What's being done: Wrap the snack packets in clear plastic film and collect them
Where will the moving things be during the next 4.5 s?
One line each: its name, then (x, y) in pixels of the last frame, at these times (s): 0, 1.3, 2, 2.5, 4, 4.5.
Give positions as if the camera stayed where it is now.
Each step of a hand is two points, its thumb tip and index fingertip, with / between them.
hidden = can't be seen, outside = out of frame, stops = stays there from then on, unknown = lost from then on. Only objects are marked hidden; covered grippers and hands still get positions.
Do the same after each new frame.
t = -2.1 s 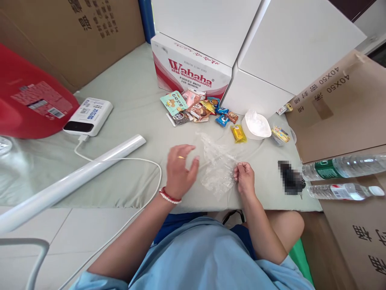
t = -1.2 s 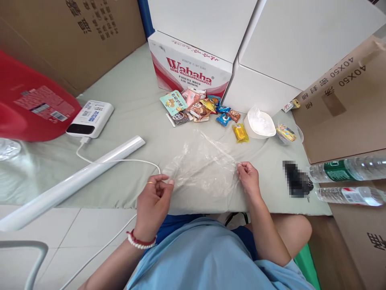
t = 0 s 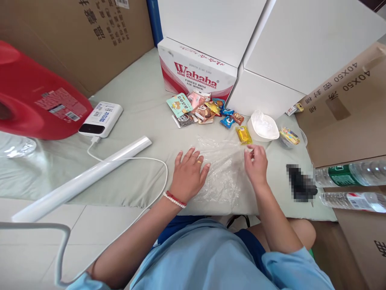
clear plastic film sheet: (222, 171) (210, 177) stops
orange-brown snack packet: (203, 113) (219, 158) (214, 170) stops
light blue snack packet: hidden hidden (208, 111) (215, 116) (211, 172) (218, 167)
left hand: (209, 165)/(206, 158) (205, 155)/(206, 145) stops
right hand: (244, 151)/(244, 145) (222, 152)/(221, 153) (212, 113)/(207, 110) (219, 121)/(218, 122) (215, 182)/(206, 161) (220, 175)/(215, 158)

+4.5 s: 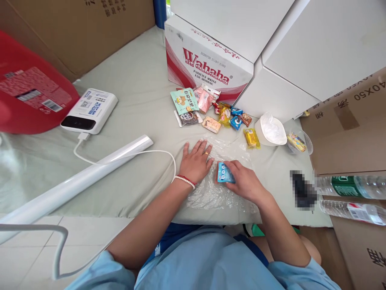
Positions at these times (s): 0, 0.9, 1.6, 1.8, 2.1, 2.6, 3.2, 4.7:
clear plastic film sheet: (223, 188) (223, 188) (228, 180) (235, 169) (230, 163) (229, 158) (227, 160) (236, 172)
right hand: (228, 182)/(222, 162) (241, 182)/(238, 169) (255, 202)/(250, 203) (261, 185)/(257, 185) (256, 161)/(254, 161) (244, 148)/(241, 143) (230, 153)/(228, 154) (249, 174)/(246, 178)

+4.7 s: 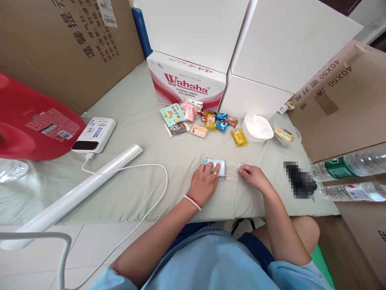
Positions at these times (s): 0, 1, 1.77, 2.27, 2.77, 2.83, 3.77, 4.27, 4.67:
clear plastic film sheet: (226, 169) (210, 164) (222, 172) (265, 158) (286, 131) (285, 131) (289, 128) stops
orange-brown snack packet: hidden hidden (222, 170) (263, 158) (286, 131) (285, 131) (289, 128) stops
light blue snack packet: (216, 167) (208, 163) (234, 180) hidden hidden hidden hidden hidden hidden
clear plastic film sheet: hidden hidden hidden hidden hidden hidden (257, 124) (243, 163) (229, 169)
left hand: (217, 175)/(219, 164) (215, 179)/(216, 174) (230, 188)/(233, 184) (194, 199)/(198, 197) (190, 198)/(196, 193) (190, 198)/(196, 193) (190, 199)/(195, 195) (196, 194)/(202, 191) (224, 170)/(222, 170)
right hand: (241, 170)/(238, 174) (214, 159)/(215, 161) (235, 172)/(228, 168) (271, 161)/(272, 156) (292, 126)/(290, 128) (291, 128)/(290, 129) (262, 125)/(261, 124) (244, 158)/(246, 159) (234, 173)/(236, 174)

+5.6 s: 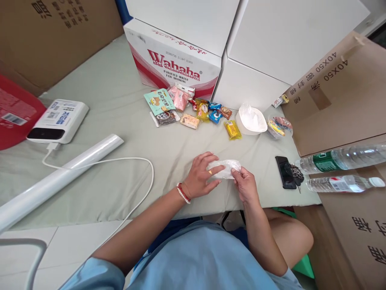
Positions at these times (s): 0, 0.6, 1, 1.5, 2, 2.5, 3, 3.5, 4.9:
clear plastic film sheet: (226, 169) (219, 167) (220, 175) (222, 163) (222, 164) (224, 171) (221, 172) (222, 158) (210, 182)
left hand: (219, 177)/(219, 170) (217, 172)/(216, 174) (217, 168)/(212, 171) (209, 157)/(204, 161) (200, 150)/(196, 155) (202, 151)/(197, 156) (201, 151)/(196, 151) (219, 168)/(212, 170) (192, 180)/(185, 165)
right hand: (232, 168)/(235, 174) (227, 170)/(226, 170) (228, 171)/(230, 174) (233, 171)/(235, 170) (245, 174)/(245, 175) (246, 181)/(248, 174) (236, 164)/(238, 168) (239, 161)/(242, 166) (234, 159)/(228, 175)

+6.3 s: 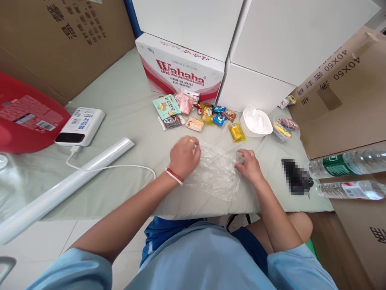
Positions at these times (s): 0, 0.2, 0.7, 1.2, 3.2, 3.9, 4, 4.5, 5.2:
clear plastic film sheet: (214, 171) (215, 170) (215, 170) (211, 176) (212, 180) stops
light blue snack packet: hidden hidden hidden hidden (176, 109) (193, 112) (195, 105) (194, 110) (194, 101)
left hand: (195, 145)/(197, 145) (206, 170)/(208, 162) (195, 162)/(197, 157) (187, 157)/(188, 147) (207, 158)/(207, 147) stops
right hand: (235, 162)/(235, 156) (233, 157)/(231, 157) (249, 151)/(250, 150) (247, 184)/(251, 177) (179, 104)/(177, 103) (196, 107)/(193, 109) (198, 101)/(196, 102) (197, 105)/(198, 109) (198, 97)/(199, 102)

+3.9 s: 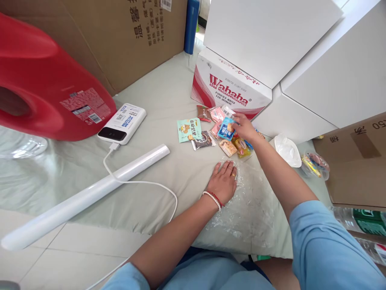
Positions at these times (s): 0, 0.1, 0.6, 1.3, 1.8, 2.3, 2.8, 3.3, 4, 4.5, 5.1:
light blue snack packet: (227, 129) (230, 122) (228, 126) (232, 119) (258, 203) (259, 186) (247, 188) (245, 184) (250, 193) (243, 194) (243, 192)
red and white snack packet: (228, 112) (228, 112) (229, 115) (232, 110) (248, 198) (244, 191) (244, 191) (244, 191) (244, 196) (240, 197) (236, 198)
left hand: (237, 181)/(237, 169) (237, 181)/(237, 169) (237, 181)/(237, 169) (237, 181)/(237, 169) (236, 179)/(237, 170) (231, 171)/(232, 165) (232, 175)/(233, 171) stops
right hand: (232, 125)/(228, 126) (235, 119)/(232, 120) (232, 123)/(233, 127) (238, 117)/(237, 121) (264, 197)/(262, 199) (269, 189)/(262, 186) (260, 192)/(252, 191) (242, 194)/(239, 176) (246, 200)/(241, 183) (241, 202)/(237, 185) (240, 202)/(238, 184)

